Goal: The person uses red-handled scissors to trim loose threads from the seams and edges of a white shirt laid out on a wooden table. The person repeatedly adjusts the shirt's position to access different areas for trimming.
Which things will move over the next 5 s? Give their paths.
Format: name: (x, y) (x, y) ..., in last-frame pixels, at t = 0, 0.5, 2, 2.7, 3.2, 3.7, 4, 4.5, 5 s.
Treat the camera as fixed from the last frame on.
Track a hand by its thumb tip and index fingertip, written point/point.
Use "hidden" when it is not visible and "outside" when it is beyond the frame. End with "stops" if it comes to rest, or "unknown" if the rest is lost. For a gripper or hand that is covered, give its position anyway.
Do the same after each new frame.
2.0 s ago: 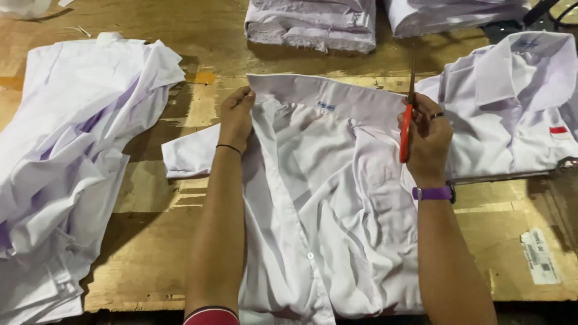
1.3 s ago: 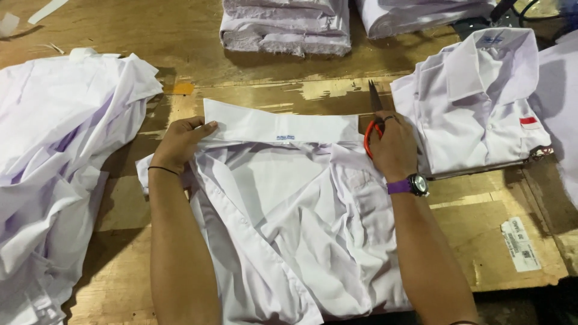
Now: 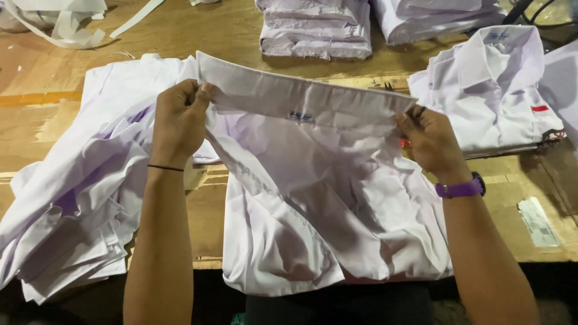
white collared shirt with blue label: (321, 181) (329, 191) (332, 211) (343, 178) (300, 140) (321, 162) (328, 174) (323, 178) (320, 187)
left hand: (202, 88)/(212, 99) (241, 124)/(221, 101) (256, 108)/(255, 102) (243, 217)/(253, 201) (60, 113)/(61, 108) (192, 51)/(206, 20) (250, 122)/(256, 100) (244, 152)/(229, 123) (282, 164)/(284, 149)
right hand: (391, 114)/(388, 126) (402, 102)/(425, 79) (326, 135)/(347, 129) unknown

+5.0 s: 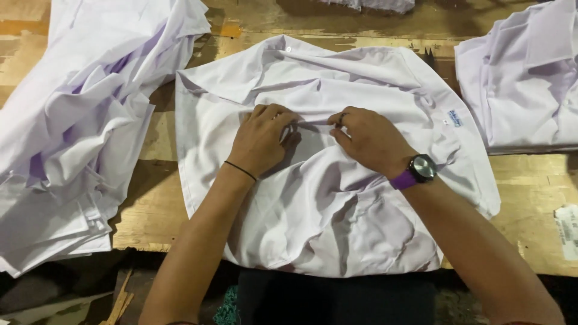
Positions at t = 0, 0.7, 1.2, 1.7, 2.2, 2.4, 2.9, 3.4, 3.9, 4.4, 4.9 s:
white collared shirt with blue label: (334, 167) (333, 165) (331, 160) (336, 162) (327, 156) (329, 152) (330, 148) (346, 154) (332, 161) (329, 173) (314, 140)
left hand: (293, 136)/(296, 118) (272, 124)/(271, 121) (170, 205)/(166, 189) (199, 104)/(201, 91) (191, 93)/(192, 92) (199, 98)/(196, 90) (187, 89)/(188, 88) (97, 101)/(101, 92) (220, 271)/(188, 270) (251, 266)/(238, 262) (185, 130)/(171, 140)
right hand: (337, 129)/(334, 120) (332, 131)/(332, 127) (400, 229)/(394, 220) (301, 131)/(297, 126) (225, 91)/(226, 86) (221, 96)/(226, 82) (215, 94)/(210, 86) (232, 93)/(223, 83) (457, 135)/(459, 111) (468, 183)/(489, 176) (427, 179)/(453, 152)

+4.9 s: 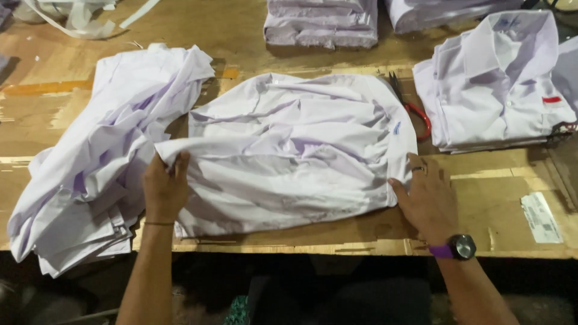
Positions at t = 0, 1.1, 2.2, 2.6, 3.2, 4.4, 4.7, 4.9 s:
white collared shirt with blue label: (294, 153) (290, 156) (298, 135) (300, 137) (296, 136) (295, 137) (292, 139) (287, 137)
red-handled scissors: (407, 107) (407, 107) (407, 107) (407, 107) (416, 107) (418, 103) (456, 111) (368, 166)
left hand: (186, 148)/(177, 159) (260, 185)/(256, 158) (280, 150)/(272, 117) (306, 139)/(306, 136) (307, 138)/(308, 137) (312, 140)/(312, 139) (310, 140)/(311, 134) (308, 139)/(309, 135)
right hand: (391, 178)/(413, 154) (339, 174)/(336, 169) (342, 148)/(337, 138) (346, 148)/(341, 137) (413, 119)/(418, 120) (414, 111)/(435, 105) (434, 116)/(430, 105) (369, 175)/(368, 158)

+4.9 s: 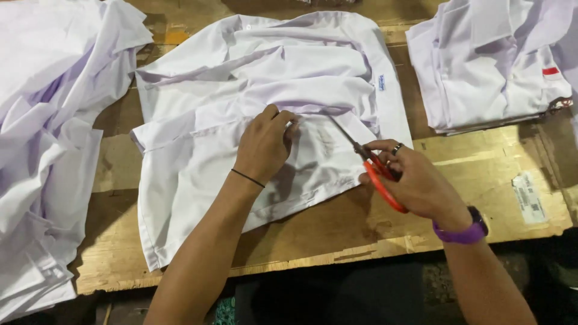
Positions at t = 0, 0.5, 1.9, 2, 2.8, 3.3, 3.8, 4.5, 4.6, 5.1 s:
white collared shirt with blue label: (266, 126) (268, 121) (278, 115) (278, 115) (280, 121) (274, 120) (275, 122) (279, 119) stops
red-handled scissors: (364, 155) (356, 143) (352, 124) (371, 116) (414, 103) (405, 130) (398, 139) stops
left hand: (292, 127)/(293, 122) (298, 122)/(296, 122) (283, 105)/(284, 105) (259, 103)/(263, 109) (321, 144)/(318, 153) (317, 151)/(321, 144) (332, 140)/(330, 143) stops
right hand: (375, 175)/(369, 152) (362, 167)/(360, 132) (356, 149)/(354, 117) (370, 142)/(372, 109) (402, 125)/(406, 96) (411, 158)/(398, 125) (406, 159)/(390, 134) (414, 153)/(395, 134) (413, 155)/(396, 133) (410, 157)/(394, 133)

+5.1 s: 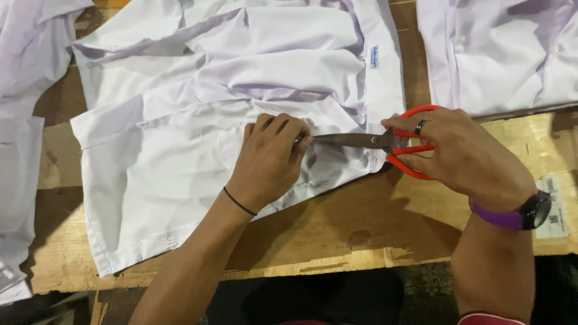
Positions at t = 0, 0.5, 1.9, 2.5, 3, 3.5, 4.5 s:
red-handled scissors: (385, 142) (378, 144) (365, 152) (361, 150) (357, 152) (354, 152) (349, 153)
left hand: (303, 139)/(303, 143) (302, 141)/(307, 142) (285, 146)/(288, 147) (284, 147)/(289, 145) (283, 147)/(290, 146) (281, 151)/(291, 147) (279, 145)/(285, 147)
right hand: (401, 156)/(385, 124) (393, 159)/(379, 124) (384, 167)/(362, 134) (381, 165)/(359, 134) (376, 165)/(355, 133) (368, 166)/(349, 133) (365, 168)/(347, 135)

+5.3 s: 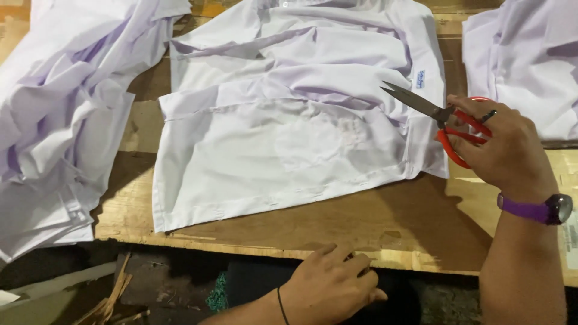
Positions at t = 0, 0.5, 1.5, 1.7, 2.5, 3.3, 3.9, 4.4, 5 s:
white collared shirt with blue label: (298, 108) (298, 108) (298, 108) (298, 108) (298, 105) (296, 101) (297, 98) (296, 97) (290, 98)
red-handled scissors: (441, 116) (431, 116) (439, 108) (441, 107) (269, 105) (275, 105) (267, 104) (264, 104) (274, 92)
left hand: (386, 290)/(360, 282) (264, 136)/(256, 123) outside/(342, 297) outside/(328, 306) (199, 108)/(205, 106) (206, 107)/(209, 107) (201, 108)/(202, 108) (197, 106)/(204, 104) (40, 119)/(43, 134)
right hand: (454, 137)/(452, 100) (442, 137)/(443, 103) (440, 125)/(447, 93) (435, 130)/(449, 93) (282, 115)/(269, 87) (293, 115)/(274, 92) (278, 113)/(268, 91) (280, 114)/(266, 92) (285, 103)/(273, 77)

